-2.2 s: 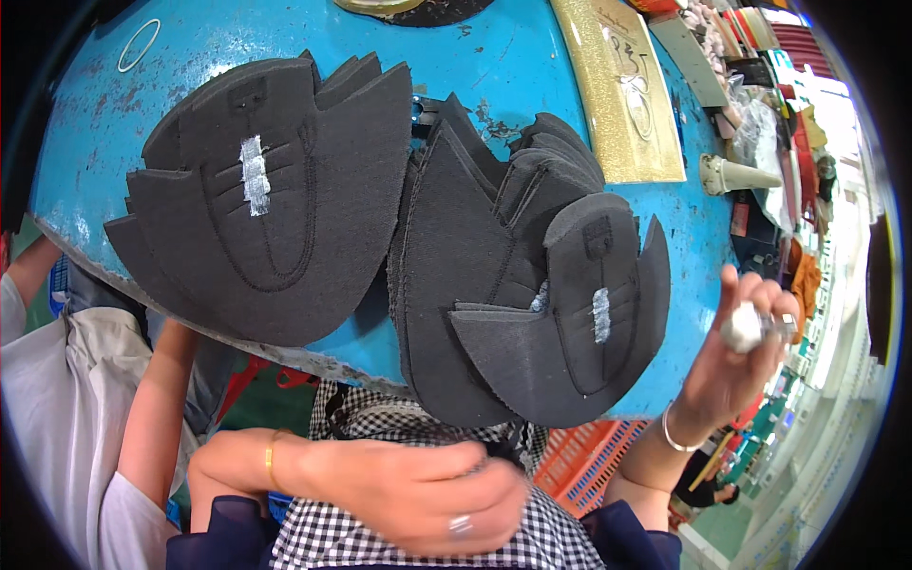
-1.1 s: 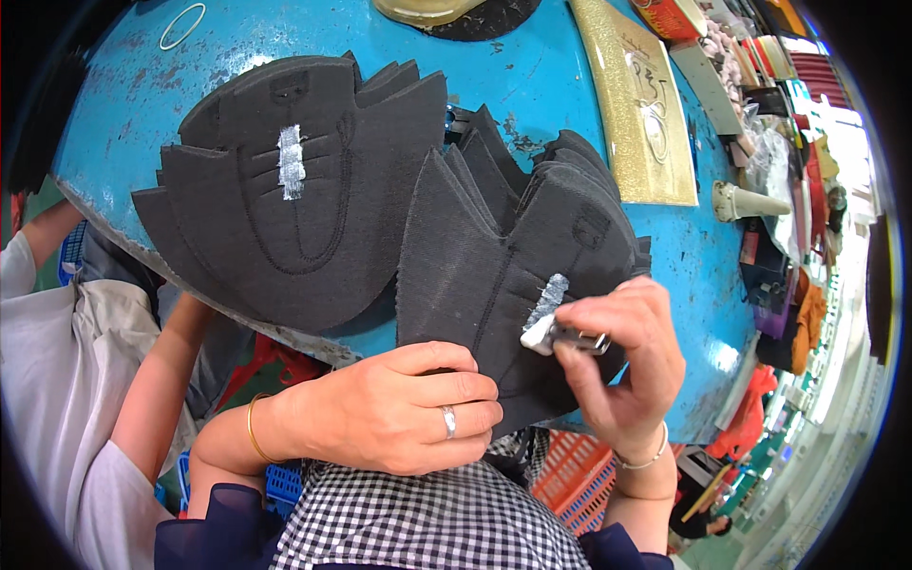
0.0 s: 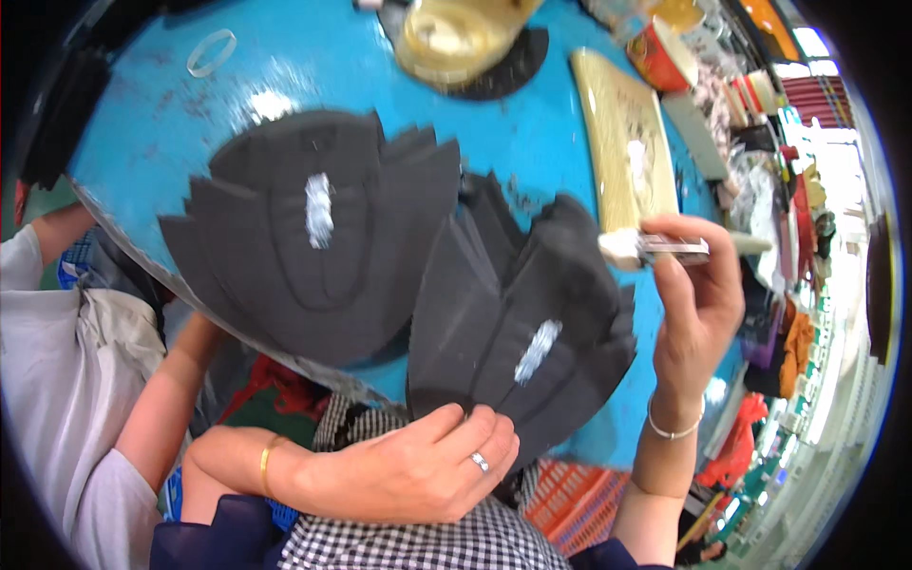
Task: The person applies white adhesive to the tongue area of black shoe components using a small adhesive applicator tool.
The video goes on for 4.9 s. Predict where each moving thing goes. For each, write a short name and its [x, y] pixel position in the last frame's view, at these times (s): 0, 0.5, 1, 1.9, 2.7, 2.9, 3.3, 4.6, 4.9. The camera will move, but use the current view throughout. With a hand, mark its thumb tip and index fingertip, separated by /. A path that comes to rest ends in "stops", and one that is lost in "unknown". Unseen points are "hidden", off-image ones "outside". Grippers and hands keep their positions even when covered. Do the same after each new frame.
metal clip adhesive applicator with white tip: [653, 248] [467, 18] [530, 45] [585, 334] [607, 375] [557, 379] [586, 343] [468, 26] [468, 41]
black shoe upper: [537, 351] [250, 234] [235, 209] [237, 213] hidden hidden hidden hidden hidden
black shoe upper: hidden hidden hidden hidden [547, 342] [547, 342] [547, 342] [351, 298] [272, 205]
left hand: [475, 462]/[501, 438] [297, 399]/[301, 394] [345, 350]/[370, 338] [465, 460]/[478, 448] [338, 372]/[353, 339] [461, 459]/[483, 438] [470, 450]/[480, 437] [331, 439]/[365, 443] [371, 409]/[384, 384]
right hand: [652, 259]/[666, 219] [462, 22]/[468, 4] [547, 54]/[546, 41] [568, 348]/[592, 324] [595, 384]/[624, 357] [542, 387]/[563, 361] [568, 353]/[590, 332] [460, 25]/[464, 9] [480, 39]/[486, 27]

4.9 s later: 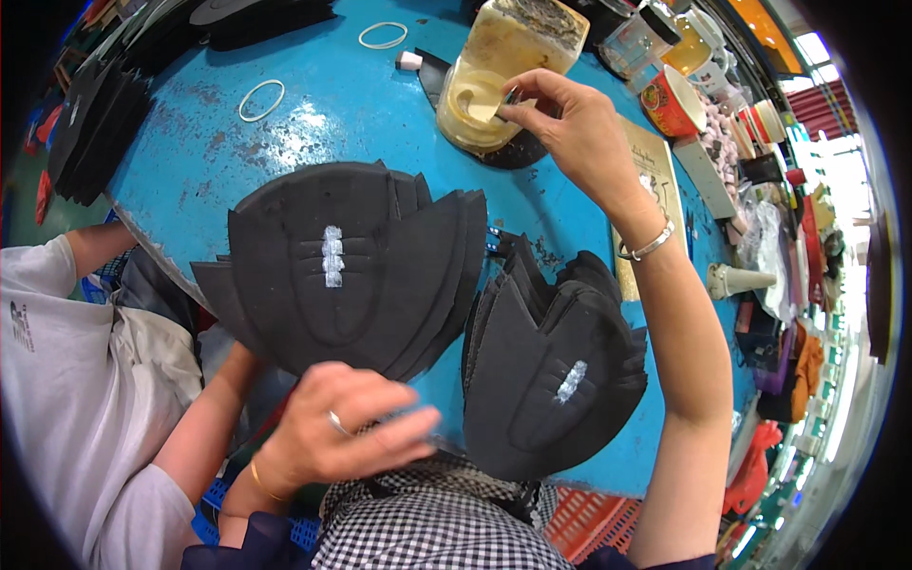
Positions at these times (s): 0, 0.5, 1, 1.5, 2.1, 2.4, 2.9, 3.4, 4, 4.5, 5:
metal clip adhesive applicator with white tip: [499, 107] [605, 387] [606, 366] [691, 380] [582, 389] [581, 400] [671, 377] [581, 387] [675, 374] [616, 382] [597, 352]
black shoe upper: [570, 382] [570, 382] [570, 382] [531, 388] [346, 260] [346, 260] [346, 260] hidden hidden hidden hidden
black shoe upper: hidden hidden hidden hidden [565, 380] [565, 380] [462, 366] [358, 269] [358, 269] hidden hidden
black shoe upper with orange stitching: hidden hidden hidden hidden hidden hidden [581, 339] [581, 339] [564, 384] [342, 257] [342, 257]
left hand: [414, 437]/[431, 415] [497, 473]/[519, 463] [501, 477]/[518, 463] [456, 496]/[494, 494] [502, 479]/[520, 461] [510, 474]/[523, 460] [436, 479]/[455, 474] [507, 474]/[520, 459] [524, 487]/[540, 476] [402, 414]/[407, 387] [511, 471]/[522, 454]
right hand: [509, 107]/[514, 92] [598, 394]/[611, 370] [597, 374]/[614, 354] [690, 387]/[706, 367] [575, 394]/[592, 373] [572, 409]/[587, 388] [671, 387]/[685, 364] [578, 391]/[593, 372] [672, 379]/[689, 355] [612, 390]/[630, 367] [588, 359]/[603, 339]

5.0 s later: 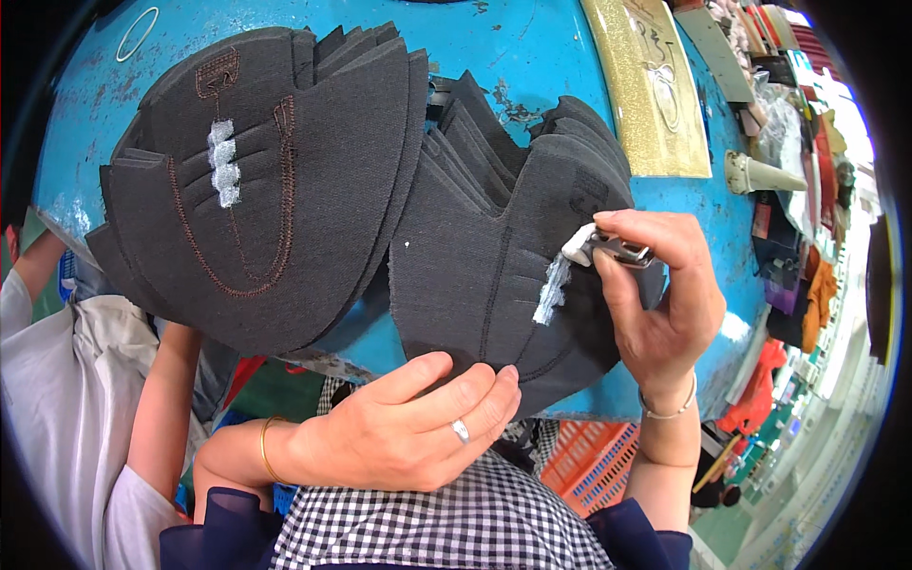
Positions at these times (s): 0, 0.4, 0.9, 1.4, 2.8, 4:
metal clip adhesive applicator with white tip: [606, 248] [691, 223] outside outside [673, 272] [598, 266]
black shoe upper: [551, 289] [561, 280] [235, 191] [195, 161] [186, 155] hidden
black shoe upper: hidden hidden [562, 277] [562, 277] [547, 290] [208, 152]
left hand: [492, 419]/[505, 394] [493, 416]/[527, 387] [313, 387]/[335, 390] [314, 319]/[336, 302] [471, 435]/[500, 401] [486, 423]/[501, 393]
right hand: [591, 258]/[615, 227] [681, 220]/[700, 183] outside outside [667, 283]/[692, 244] [586, 276]/[605, 246]

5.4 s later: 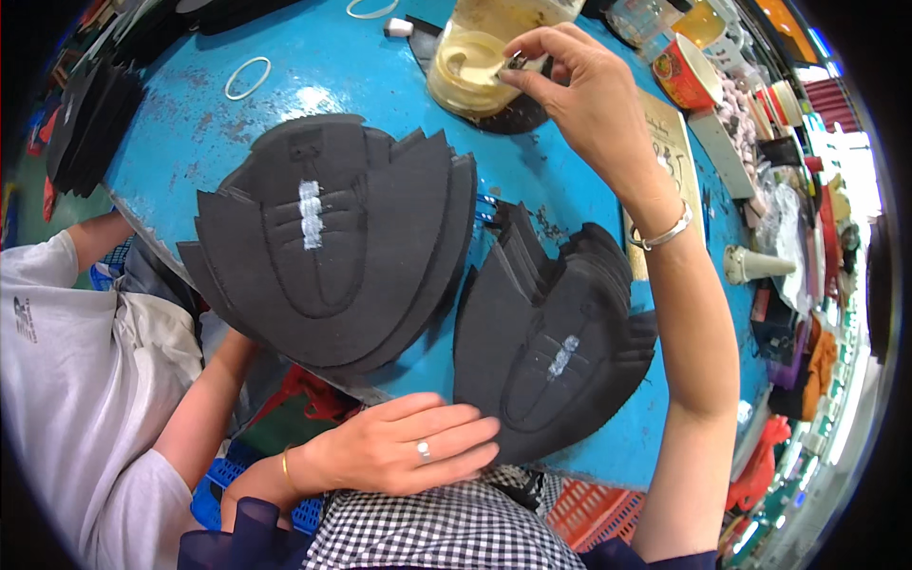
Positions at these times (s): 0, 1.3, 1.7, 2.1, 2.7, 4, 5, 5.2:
metal clip adhesive applicator with white tip: [506, 67] [656, 357] [613, 366] [601, 389] [581, 351] [577, 356] [508, 56] [479, 58]
black shoe upper: [563, 356] [546, 364] [326, 224] [326, 224] [326, 224] hidden hidden hidden
black shoe upper: hidden hidden [515, 391] [546, 365] [554, 354] [554, 354] hidden hidden
black shoe upper: hidden hidden hidden hidden hidden [553, 359] [339, 275] [290, 217]
left hand: [472, 465]/[491, 446] [496, 464]/[525, 446] [383, 405]/[392, 372] [457, 458]/[471, 451] [484, 451]/[500, 442] [497, 454]/[515, 439] [373, 420]/[395, 421] [367, 372]/[396, 369]
right hand: [508, 70]/[511, 49] [649, 365]/[670, 339] [608, 372]/[626, 347] [592, 395]/[611, 368] [576, 358]/[587, 334] [575, 360]/[583, 339] [517, 62]/[523, 43] [479, 57]/[485, 38]

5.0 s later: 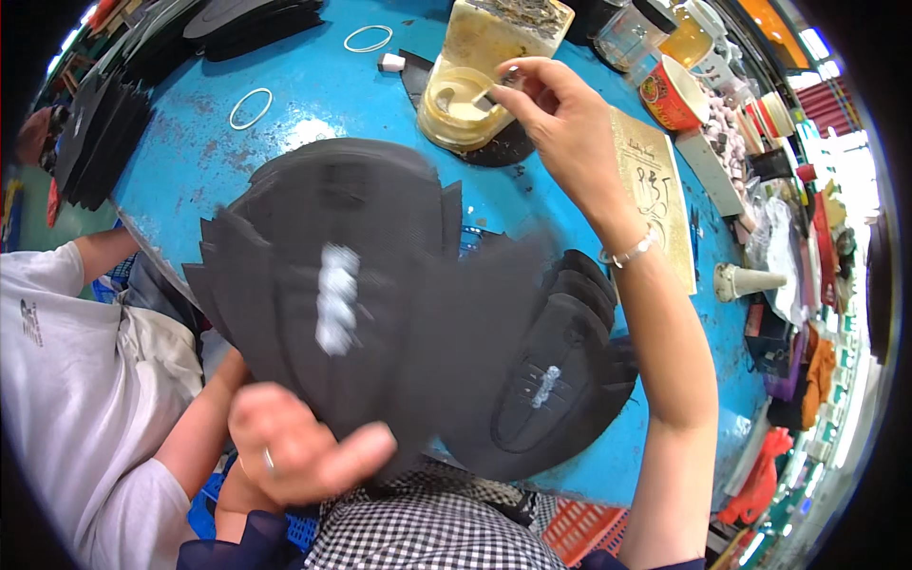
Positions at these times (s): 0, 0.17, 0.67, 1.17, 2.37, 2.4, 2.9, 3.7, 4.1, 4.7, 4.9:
metal clip adhesive applicator with white tip: [496, 91] [471, 92] [531, 134] [568, 411] [614, 374] [611, 380] [593, 342] [622, 370] [583, 365] [577, 380] [575, 360]
black shoe upper: [336, 299] [293, 245] [293, 245] [293, 245] hidden hidden hidden hidden hidden hidden hidden
black shoe upper: [546, 386] [546, 386] [546, 386] [546, 386] [327, 268] [328, 257] [328, 257] hidden hidden hidden hidden
black shoe upper: hidden hidden hidden hidden [552, 366] [552, 366] [552, 366] [329, 273] [305, 252] stops
left hand: [366, 435]/[385, 435] [361, 390]/[388, 388] [390, 423]/[408, 424] [491, 473]/[508, 458] [378, 440]/[369, 405] [388, 427]/[376, 387] [494, 464]/[509, 441] [374, 427]/[372, 405] [495, 448]/[516, 434] [492, 461]/[509, 446] [493, 461]/[508, 447]
right hand: [505, 96]/[511, 78] [470, 92]/[476, 73] [536, 152]/[540, 129] [567, 412]/[575, 393] [621, 373]/[633, 350] [609, 379]/[623, 356] [587, 348]/[599, 330] [619, 375]/[634, 352] [582, 368]/[594, 347] [573, 385]/[586, 360] [570, 363]/[581, 342]

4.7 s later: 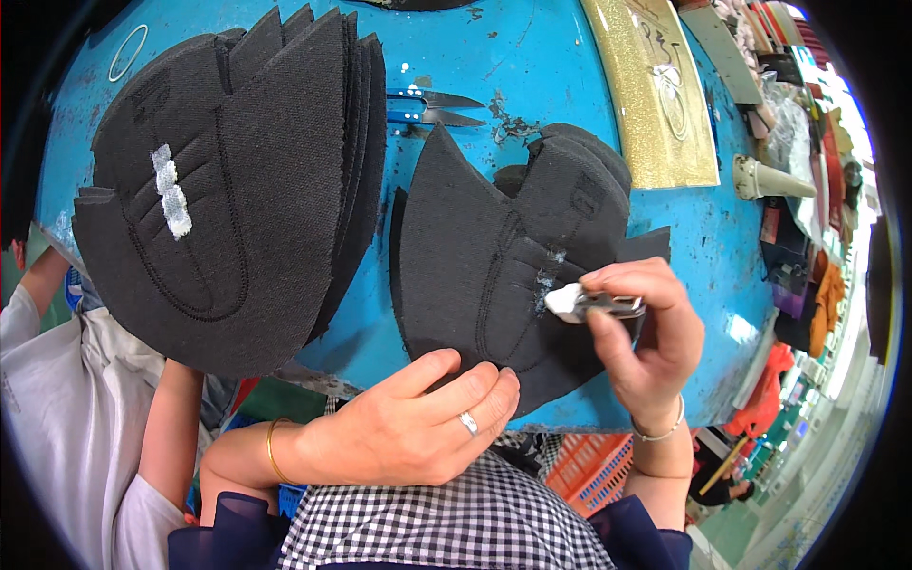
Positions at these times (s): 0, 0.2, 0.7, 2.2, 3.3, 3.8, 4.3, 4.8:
metal clip adhesive applicator with white tip: [593, 304] [589, 274] [675, 268] [597, 276] [591, 305] [732, 297] [647, 302] [591, 279]
black shoe upper: [549, 282] [549, 282] [554, 277] [169, 180] hidden hidden hidden hidden
black shoe upper: hidden hidden hidden hidden [536, 331] [572, 435] [168, 178] [168, 178]
left hand: [486, 418]/[506, 395] [487, 418]/[505, 397] [499, 424]/[519, 393] [497, 428]/[519, 409] [495, 428]/[514, 411] [479, 515]/[506, 511] [332, 424]/[295, 378] [499, 420]/[522, 396]
right hand: [587, 309]/[606, 277] [580, 277]/[597, 249] [671, 273]/[687, 242] [593, 281]/[608, 257] [578, 310]/[599, 295] [738, 302]/[743, 272] [649, 306]/[667, 277] [583, 282]/[600, 260]

